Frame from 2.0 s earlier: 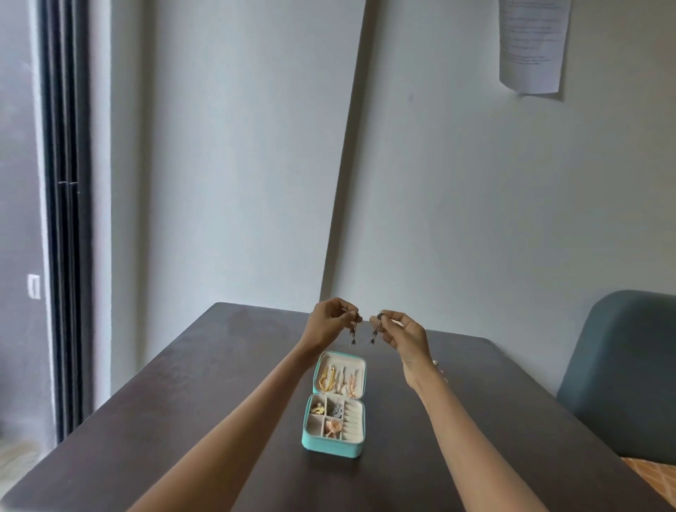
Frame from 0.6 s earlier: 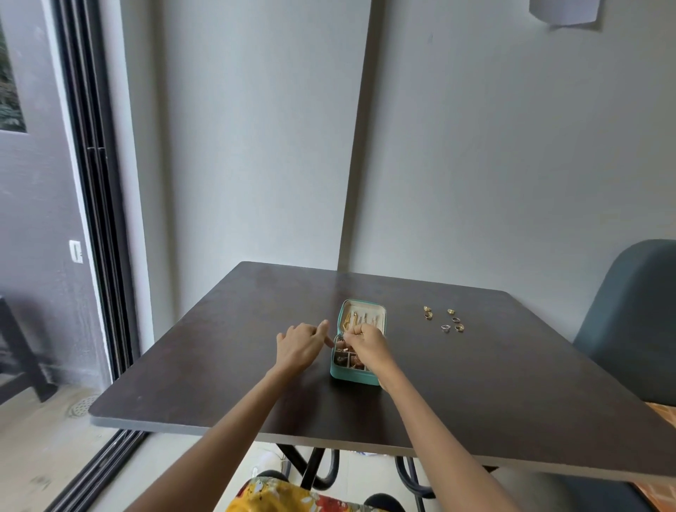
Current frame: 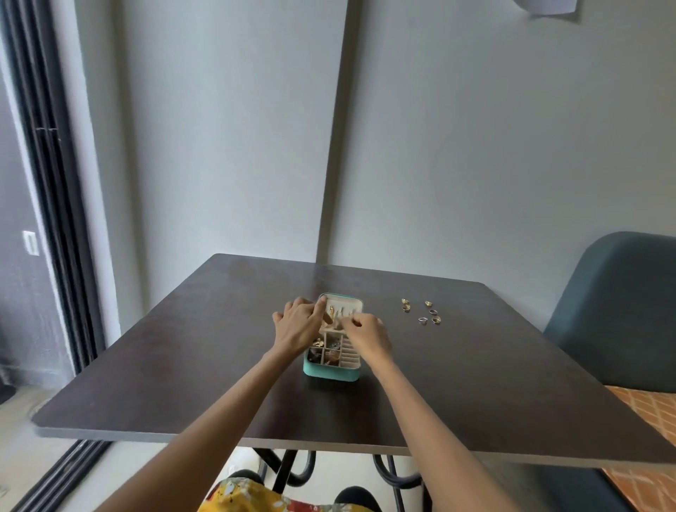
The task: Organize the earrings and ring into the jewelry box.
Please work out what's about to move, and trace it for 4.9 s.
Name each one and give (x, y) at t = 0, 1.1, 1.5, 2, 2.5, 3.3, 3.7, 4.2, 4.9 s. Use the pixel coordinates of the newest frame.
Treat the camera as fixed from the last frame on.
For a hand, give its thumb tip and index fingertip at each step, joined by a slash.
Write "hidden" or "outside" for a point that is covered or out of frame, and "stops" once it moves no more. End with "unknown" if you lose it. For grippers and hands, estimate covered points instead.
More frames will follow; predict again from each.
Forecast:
silver ring: (424, 321) (427, 311) (409, 293) (363, 300) (346, 332) (348, 335) (350, 336) (350, 339) (350, 342)
left hand: (327, 299)/(334, 323) (422, 315)/(426, 314) (411, 298)/(413, 302) (362, 309)/(364, 314) (334, 333)/(343, 328) (341, 338)/(346, 333) (347, 337)/(346, 332) (382, 299)/(389, 300) (392, 292)/(395, 289)
right hand: (345, 317)/(347, 336) (425, 313)/(421, 315) (409, 302)/(412, 292) (363, 306)/(362, 297) (352, 339)/(350, 329) (354, 338)/(347, 335) (357, 337)/(354, 333) (412, 314)/(407, 310) (399, 301)/(404, 299)

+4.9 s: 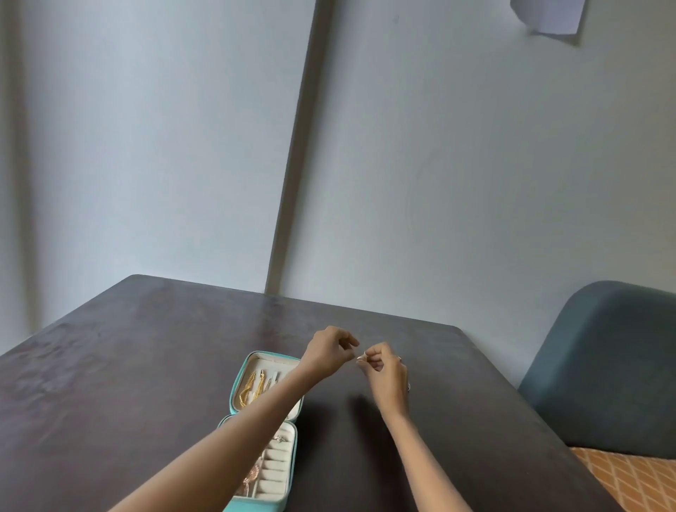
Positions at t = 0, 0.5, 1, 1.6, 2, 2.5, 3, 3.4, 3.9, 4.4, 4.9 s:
gold band ring: (361, 358) (298, 398) (276, 433) (277, 441) (278, 444) (280, 446) (280, 446) (280, 446) (280, 446) (280, 446) hidden
chunky gold ring: (366, 357) (366, 357) (366, 357) (366, 357) (366, 357) (366, 357) (366, 357) (362, 354) (347, 339) (294, 397) (274, 441)
left hand: (351, 351)/(355, 344) (295, 410)/(297, 403) (271, 439)/(278, 432) (281, 431)/(283, 413) (275, 434)/(282, 415) (300, 409)/(303, 401) (355, 352)/(363, 347) (349, 344)/(360, 340) (346, 339)/(341, 347) (297, 400)/(289, 413) (274, 444)/(281, 411)
right hand: (359, 362)/(365, 359) (297, 410)/(296, 401) (283, 438)/(276, 433) (280, 452)/(272, 441) (324, 436)/(289, 438) (340, 415)/(307, 413) (380, 363)/(372, 355) (368, 355)/(366, 366) (351, 335)/(346, 338) (298, 400)/(296, 386) (274, 453)/(271, 438)

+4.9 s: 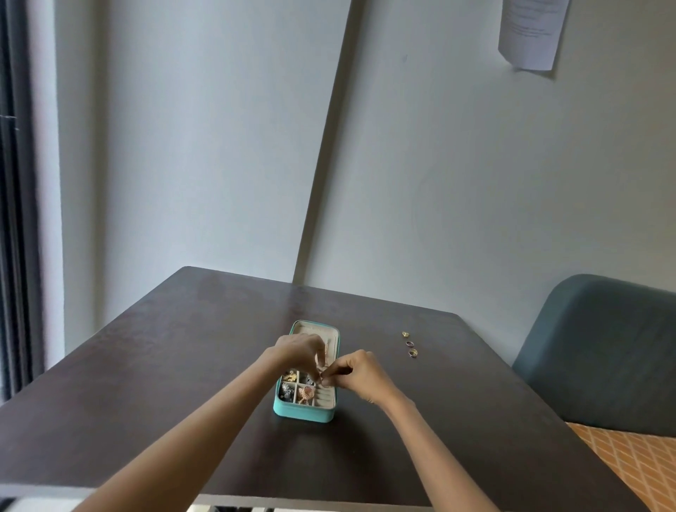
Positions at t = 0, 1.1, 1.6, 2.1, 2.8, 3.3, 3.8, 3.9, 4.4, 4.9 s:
wide gold ring: (413, 353) (413, 353) (413, 353) (410, 350) (370, 349) (323, 378) (322, 389) stops
left hand: (320, 382)/(322, 362) (326, 375)/(328, 366) (391, 345)/(400, 345) (392, 347)/(401, 346) (367, 348)/(365, 350) (320, 381)/(326, 359) (324, 387)/(330, 359) (324, 386)/(329, 358) (324, 386)/(328, 355) (357, 354)/(357, 345)
right hand: (323, 384)/(320, 375) (351, 384)/(326, 384) (424, 365)/(415, 356) (410, 353)/(410, 350) (370, 352)/(370, 344) (327, 386)/(324, 375) (327, 394)/(323, 384) (328, 392)/(323, 385) (350, 385)/(326, 389) (389, 374)/(370, 364)

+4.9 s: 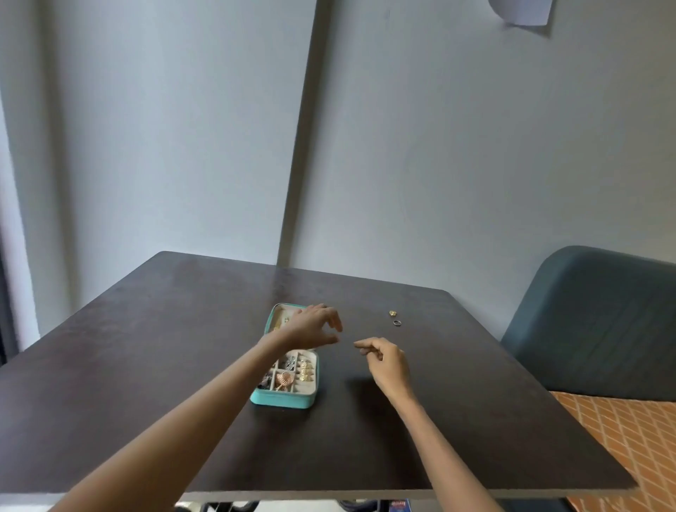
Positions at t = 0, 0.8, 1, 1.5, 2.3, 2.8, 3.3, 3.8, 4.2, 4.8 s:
thin dark ring: (396, 323) (396, 322) (396, 324) (383, 323) (302, 373) (304, 375) (303, 377) hidden hidden hidden
chunky gold ring: (393, 314) (393, 314) (393, 314) (393, 314) (393, 314) (393, 314) (393, 314) (393, 314) (393, 314) (380, 304)
left hand: (339, 335)/(339, 326) (381, 317)/(385, 311) (384, 319)/(384, 313) (380, 324)/(379, 322) (298, 375)/(316, 332) (298, 378)/(318, 330) (299, 378)/(318, 333) (368, 329)/(372, 320) (379, 317)/(380, 307) (377, 301)/(376, 300)
right hand: (373, 354)/(354, 345) (394, 321)/(398, 320) (396, 324)/(399, 323) (377, 323)/(379, 323) (301, 379)/(304, 373) (303, 375)/(306, 373) (302, 379)/(311, 376) (367, 331)/(366, 336) (397, 316)/(397, 312) (384, 305)/(379, 306)

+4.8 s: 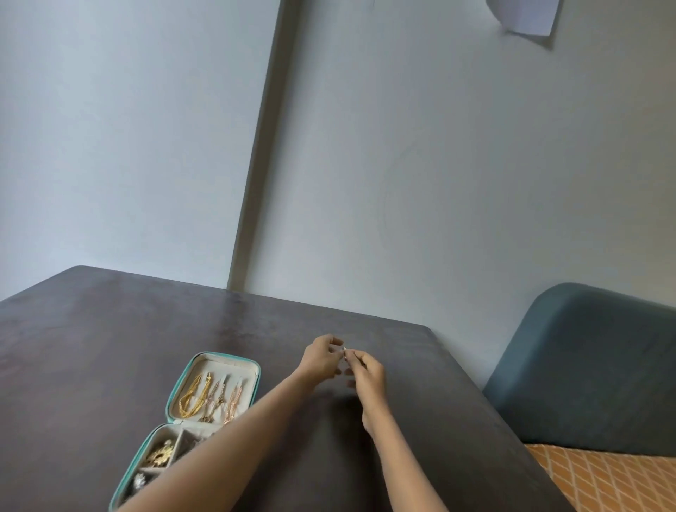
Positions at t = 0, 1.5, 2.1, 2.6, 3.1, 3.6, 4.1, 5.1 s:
teal jewelry box: (194, 429) (194, 429) (227, 405) (230, 406) (228, 406) (220, 410) stops
chunky gold ring: (344, 352) hidden hidden hidden hidden (273, 399) (255, 405) (248, 431)
left hand: (340, 349)/(339, 345) (177, 399)/(179, 380) (203, 386)/(197, 367) (231, 424)/(229, 418) (226, 414)/(231, 409) (268, 402)/(275, 393) (249, 406)/(252, 403) (238, 440)/(244, 383)
right hand: (349, 354)/(342, 356) (261, 428)/(259, 413) (268, 400)/(266, 380) (272, 403)/(274, 379) (271, 402)/(274, 381) (280, 407)/(278, 393) (250, 420)/(252, 404) (244, 441)/(243, 429)

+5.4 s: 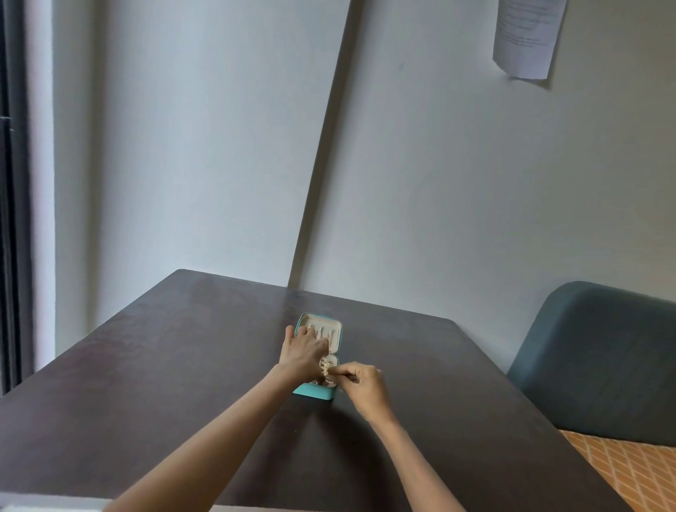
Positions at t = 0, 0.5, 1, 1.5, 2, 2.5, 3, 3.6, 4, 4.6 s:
teal jewelry box: (317, 357) (317, 357) (317, 357) (317, 357) (317, 357) (317, 357) (317, 357) (317, 357) (313, 354) (316, 342)
left hand: (326, 367)/(322, 344) (324, 364)/(323, 351) (323, 366)/(323, 356) (318, 362)/(329, 365) (321, 364)/(326, 364) (319, 365)/(328, 367) (318, 360)/(328, 363) (309, 363)/(313, 355) (291, 344)/(279, 333) (296, 332)/(300, 321)
right hand: (330, 377)/(328, 370) (328, 378)/(322, 372) (353, 381)/(331, 370) (360, 382)/(334, 378) (363, 389)/(336, 378) (367, 388)/(340, 373) (349, 379)/(331, 373) (354, 379)/(333, 372) (331, 362)/(332, 353) (340, 349)/(340, 331)

